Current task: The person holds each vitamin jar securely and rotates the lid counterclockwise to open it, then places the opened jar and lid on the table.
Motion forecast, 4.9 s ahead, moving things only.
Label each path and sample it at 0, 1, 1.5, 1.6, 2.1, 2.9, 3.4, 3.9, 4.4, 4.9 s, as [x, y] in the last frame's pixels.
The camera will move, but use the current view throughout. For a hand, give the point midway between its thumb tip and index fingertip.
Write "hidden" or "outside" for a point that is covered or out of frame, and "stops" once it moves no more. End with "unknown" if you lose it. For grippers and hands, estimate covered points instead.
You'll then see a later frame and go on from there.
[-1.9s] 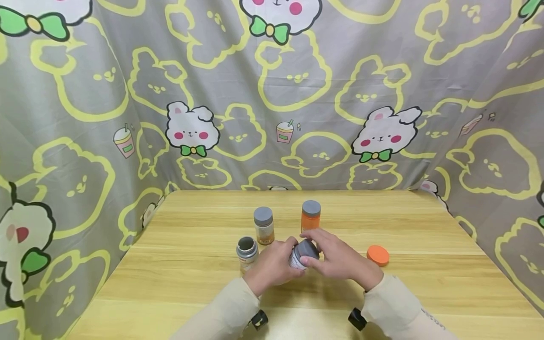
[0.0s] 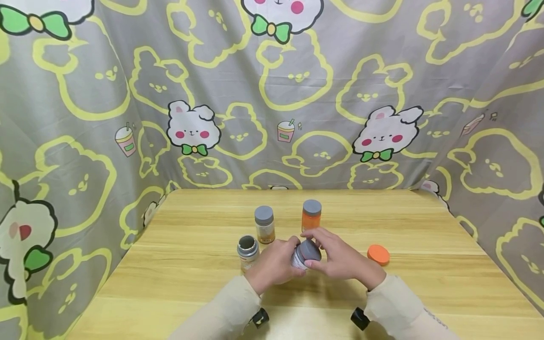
gray jar lid: [309, 251] [308, 252] [311, 249] [312, 248] [325, 241] [370, 237] [389, 240] [400, 246] [403, 251] [402, 252]
left hand: [303, 262] [302, 263] [301, 261] [301, 261] [298, 259] [296, 260] [294, 259] [295, 259] [296, 253] [292, 243]
right hand: [303, 249] [301, 251] [303, 250] [303, 249] [317, 241] [364, 235] [384, 238] [395, 244] [397, 249] [397, 250]

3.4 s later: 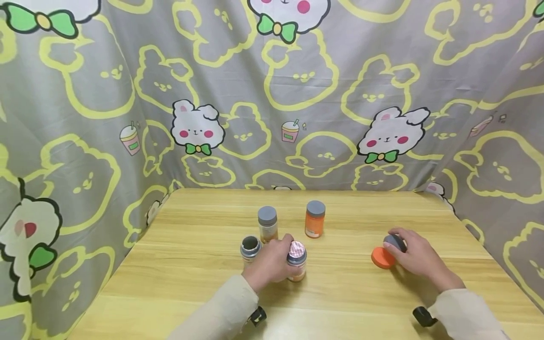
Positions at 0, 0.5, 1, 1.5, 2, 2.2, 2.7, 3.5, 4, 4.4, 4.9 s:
gray jar lid: [394, 243] [406, 249] [408, 253] [408, 255] stops
white-labeled vitamin jar: [269, 230] [269, 230] [269, 230] [269, 230] [269, 230] [269, 230] [269, 230] [268, 231] [263, 219] [265, 214] [288, 232]
gray jar lid: [267, 214] [267, 214] [267, 214] [267, 214] [267, 214] [267, 214] [267, 214] [265, 214] [262, 201] [268, 195] [300, 226]
left hand: [298, 261] [298, 261] [299, 255] [296, 244] [276, 222] [266, 216] [262, 215] [266, 221] [263, 205] [269, 198] [303, 228]
right hand: [388, 240] [400, 246] [402, 251] [402, 253] [392, 237] [376, 232] [339, 230] [334, 234] [334, 235] [330, 233] [322, 234]

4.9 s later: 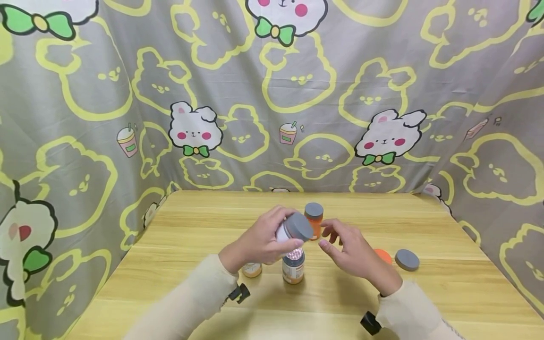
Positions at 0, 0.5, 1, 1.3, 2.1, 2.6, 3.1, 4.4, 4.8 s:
white-labeled vitamin jar: [286, 234] [299, 259] [304, 273] [302, 279] [295, 271] stops
gray jar lid: [298, 228] [312, 254] [317, 268] [319, 271] [311, 263] [313, 265] stops
left hand: [301, 229] [316, 264] [319, 278] [321, 282] [311, 272] [313, 275] stops
right hand: [320, 236] [309, 253] [313, 268] [315, 272] [306, 267] [309, 262] [312, 263] stops

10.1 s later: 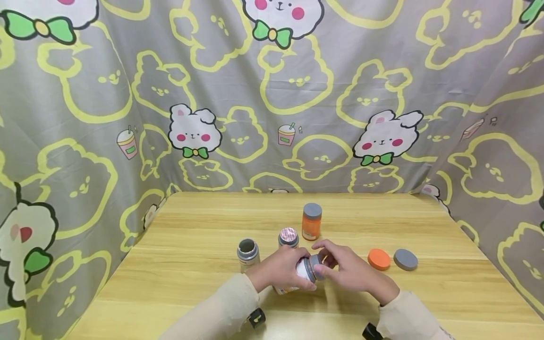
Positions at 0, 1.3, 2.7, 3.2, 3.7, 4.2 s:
gray jar lid: [316, 266] [316, 268] [320, 261] [334, 256] [356, 252] [378, 247]
left hand: [314, 278] [312, 277] [312, 277] [308, 274] [306, 273] [304, 269]
right hand: [313, 261] [312, 257] [313, 263] [329, 258] [351, 253] [374, 245]

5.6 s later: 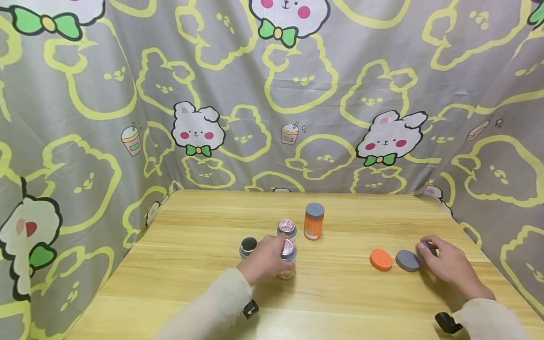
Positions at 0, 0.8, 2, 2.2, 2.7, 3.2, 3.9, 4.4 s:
gray jar lid: [426, 249] [429, 252] [422, 262] stops
orange vitamin jar with gray lid: [314, 221] [314, 221] [314, 221] [314, 221] [314, 221] [314, 222] [330, 246] [333, 256]
left hand: [291, 256] [289, 254] [293, 248] [303, 243] [333, 261] [331, 275] [332, 262] [337, 264]
right hand: [423, 245] [425, 249] [415, 236] [392, 228] [336, 219] [315, 217] [327, 238] [330, 246]

